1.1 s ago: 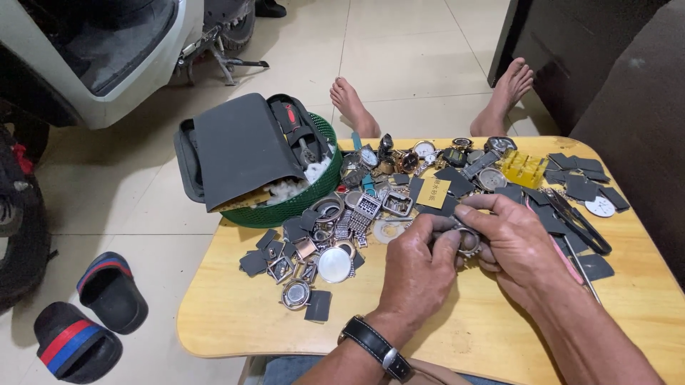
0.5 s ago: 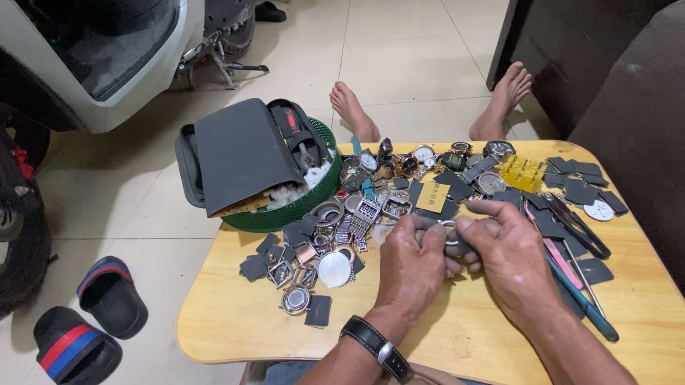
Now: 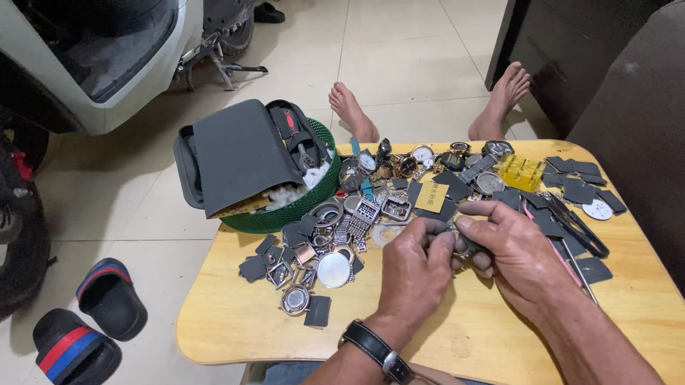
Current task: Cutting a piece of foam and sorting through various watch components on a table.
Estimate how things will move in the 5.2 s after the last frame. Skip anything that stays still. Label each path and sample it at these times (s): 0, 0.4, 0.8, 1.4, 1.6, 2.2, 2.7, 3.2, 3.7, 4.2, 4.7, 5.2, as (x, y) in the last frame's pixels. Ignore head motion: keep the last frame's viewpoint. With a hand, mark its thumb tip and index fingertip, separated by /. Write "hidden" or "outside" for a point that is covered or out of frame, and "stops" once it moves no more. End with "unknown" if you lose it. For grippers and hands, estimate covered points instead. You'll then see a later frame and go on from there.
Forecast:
left hand: (450, 241)/(451, 235) (445, 240)/(446, 233) (446, 239)/(446, 237) (442, 238)/(445, 231) (446, 237)/(449, 236) (447, 238)/(447, 238) (442, 237)/(444, 237) (445, 238)/(444, 238) (444, 241)/(445, 240) (437, 241)/(435, 220) (446, 241)/(450, 233) (442, 240)/(441, 224)
right hand: (466, 220)/(462, 208) (461, 225)/(465, 207) (460, 221)/(460, 211) (460, 229)/(469, 206) (462, 224)/(474, 206) (458, 224)/(467, 211) (458, 229)/(465, 210) (467, 226)/(475, 212) (463, 224)/(476, 207) (461, 230)/(472, 212) (456, 219)/(466, 207) (460, 224)/(465, 205)

